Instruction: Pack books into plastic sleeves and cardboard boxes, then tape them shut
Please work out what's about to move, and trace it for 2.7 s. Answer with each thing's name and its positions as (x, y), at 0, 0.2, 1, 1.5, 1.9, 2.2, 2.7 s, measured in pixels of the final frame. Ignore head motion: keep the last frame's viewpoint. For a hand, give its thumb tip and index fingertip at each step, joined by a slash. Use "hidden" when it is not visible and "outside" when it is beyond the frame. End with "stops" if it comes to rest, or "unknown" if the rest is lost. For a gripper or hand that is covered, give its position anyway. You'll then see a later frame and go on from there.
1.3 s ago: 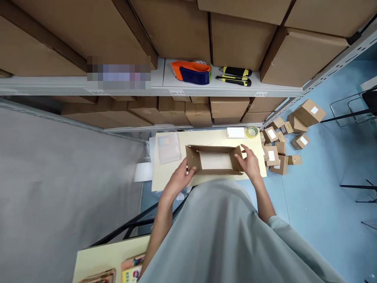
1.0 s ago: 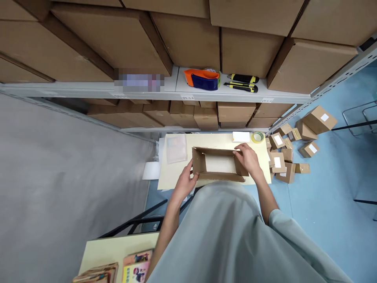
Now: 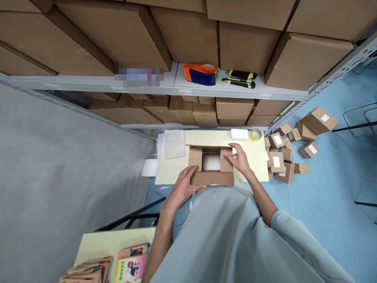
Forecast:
long brown cardboard box: (211, 165) (211, 162) (215, 161) (215, 164) (216, 167) (219, 158) (232, 165)
left hand: (205, 183)/(199, 166) (201, 176)/(190, 157) (200, 160)/(192, 153) (199, 159)/(196, 158) (200, 164)/(197, 161) (206, 156)/(201, 155) (219, 161)/(217, 159)
right hand: (226, 153)/(227, 145) (229, 154)/(228, 153) (233, 158)/(232, 154) (231, 161)/(232, 158) (233, 164)/(234, 161) (236, 155)/(237, 153) (248, 163)/(248, 161)

